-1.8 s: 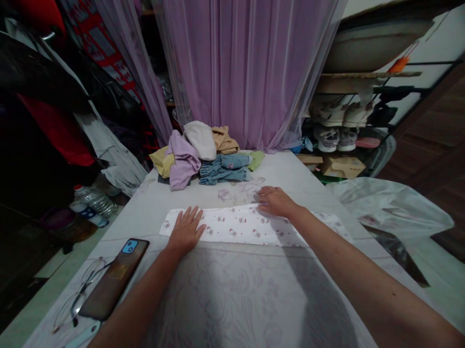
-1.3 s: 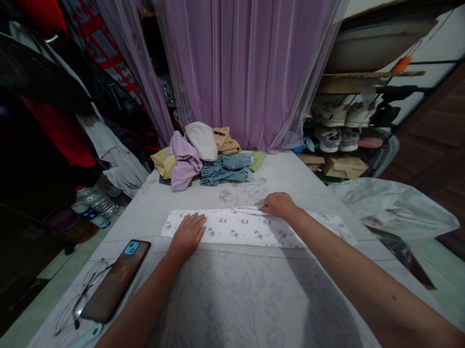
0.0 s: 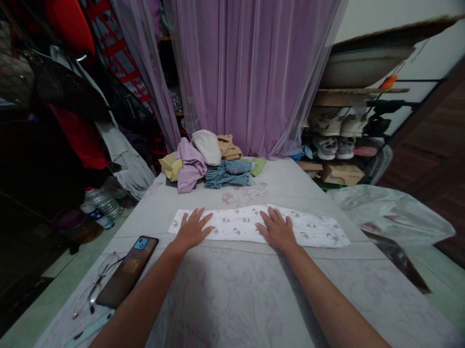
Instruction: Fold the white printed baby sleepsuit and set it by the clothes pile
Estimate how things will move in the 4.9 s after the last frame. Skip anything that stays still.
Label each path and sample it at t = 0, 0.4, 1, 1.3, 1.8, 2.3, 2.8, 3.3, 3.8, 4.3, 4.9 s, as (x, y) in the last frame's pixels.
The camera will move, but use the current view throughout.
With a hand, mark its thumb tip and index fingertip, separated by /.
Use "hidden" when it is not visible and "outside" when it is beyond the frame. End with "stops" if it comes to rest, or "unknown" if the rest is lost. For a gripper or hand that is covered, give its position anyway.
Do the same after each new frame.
left hand: (209, 227)/(210, 215) (184, 211)/(186, 210) (185, 214)/(185, 210) (185, 214)/(183, 211) (188, 211)/(184, 210) (187, 210)/(183, 214) (184, 212)/(178, 212) stops
right hand: (258, 224)/(260, 213) (258, 223)/(261, 212) (258, 224)/(261, 213) (259, 224)/(261, 213) (259, 224)/(261, 213) (260, 224)/(261, 213) (269, 206)/(264, 201) (264, 202)/(263, 204) (265, 204)/(264, 206) (295, 212)/(294, 204) (324, 219)/(329, 225)

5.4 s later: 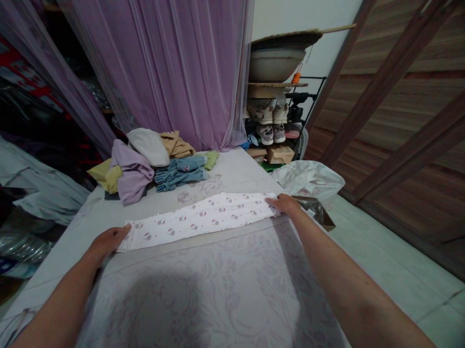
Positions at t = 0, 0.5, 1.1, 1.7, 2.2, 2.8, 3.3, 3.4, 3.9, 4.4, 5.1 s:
white printed baby garment: (211, 214) (211, 216) (211, 219) (213, 220) (215, 218) (215, 221) (216, 220) (217, 220) (218, 222) (211, 222) (213, 224)
left hand: (130, 225)/(124, 235) (129, 226)/(127, 234) (140, 230)/(141, 221) (129, 243)/(136, 235) (134, 249)/(136, 251) (137, 249)/(137, 251) (198, 231)/(201, 221) (208, 227)/(211, 218) (222, 227)/(225, 215) stops
right hand: (266, 199)/(276, 202) (266, 193)/(273, 195) (254, 194)/(258, 184) (221, 225)/(218, 216) (219, 230)/(216, 231) (220, 233)/(217, 233) (228, 197)/(219, 198) (226, 198)/(220, 200) (229, 204)/(229, 203) unknown

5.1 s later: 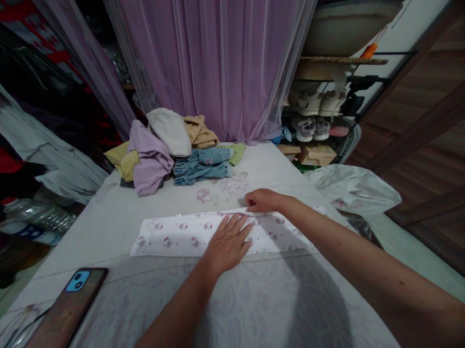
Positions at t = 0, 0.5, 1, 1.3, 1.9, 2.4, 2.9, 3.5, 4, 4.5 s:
left hand: (251, 242)/(252, 225) (251, 243)/(252, 226) (251, 243)/(253, 223) (251, 243)/(252, 222) (200, 217)/(202, 213) (198, 220)/(199, 217) (192, 217)/(196, 212) (240, 238)/(236, 218) unknown
right hand: (250, 210)/(250, 210) (248, 201)/(245, 203) (245, 200)/(245, 202) (244, 198)/(245, 200) (235, 209)/(233, 206) (237, 217)/(235, 217) (239, 206)/(238, 203) (258, 208)/(254, 206) (254, 200)/(256, 203) (257, 197)/(254, 193)

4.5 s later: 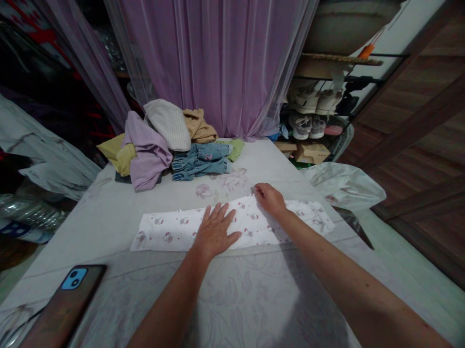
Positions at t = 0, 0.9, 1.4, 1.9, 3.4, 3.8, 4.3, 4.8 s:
left hand: (240, 232)/(234, 212) (220, 225)/(217, 209) (144, 231)/(144, 219) (144, 225)/(141, 225) (141, 225)/(140, 226) (144, 224)/(141, 228) (144, 230)/(139, 231) (152, 227)/(147, 230)
right hand: (256, 193)/(252, 189) (283, 217)/(281, 204) (286, 219)/(282, 208) (241, 241)/(234, 229) (222, 236)/(219, 219) (226, 243)/(224, 244) (223, 249)/(220, 242) (208, 269)/(205, 244)

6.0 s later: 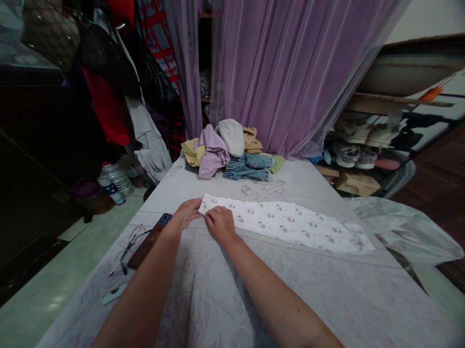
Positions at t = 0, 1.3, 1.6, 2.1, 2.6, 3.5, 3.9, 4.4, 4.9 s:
white printed baby garment: (275, 219) (282, 220) (281, 219) (279, 219) (273, 219) (272, 180) (270, 213) (269, 216) (273, 219)
left hand: (202, 198)/(204, 203) (224, 205)/(222, 201) (201, 201)/(197, 193) (221, 203)/(218, 202) (210, 199)/(204, 196) unknown
right hand: (206, 217)/(206, 219) (257, 221)/(252, 217) (289, 230)/(280, 225) (354, 229)/(353, 220) (342, 223)/(344, 214) (327, 186)/(323, 184) (335, 233)/(317, 226) (332, 218)/(337, 224) (344, 225)/(353, 217)

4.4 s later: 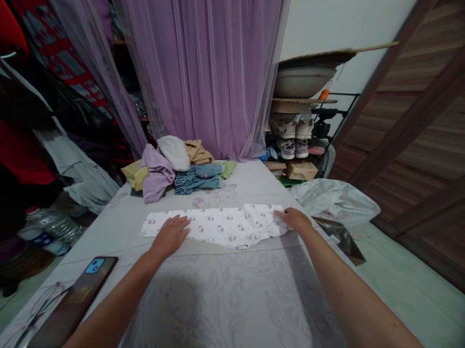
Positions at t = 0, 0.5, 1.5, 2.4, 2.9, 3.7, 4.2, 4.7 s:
white printed baby garment: (222, 225) (226, 227) stops
left hand: (186, 230)/(189, 223) (193, 231)/(194, 219) (237, 243)/(239, 242) (243, 249)/(244, 243) (249, 247)/(247, 248) (247, 248)/(245, 254) (255, 252)/(254, 244) (225, 223)/(221, 216)
right hand: (276, 211)/(283, 215) (286, 215)/(292, 206) (263, 235)/(260, 235) (250, 238)/(249, 245) (271, 231)/(267, 230) (294, 228)/(292, 219) (296, 227)/(300, 219) (248, 222)/(246, 212)

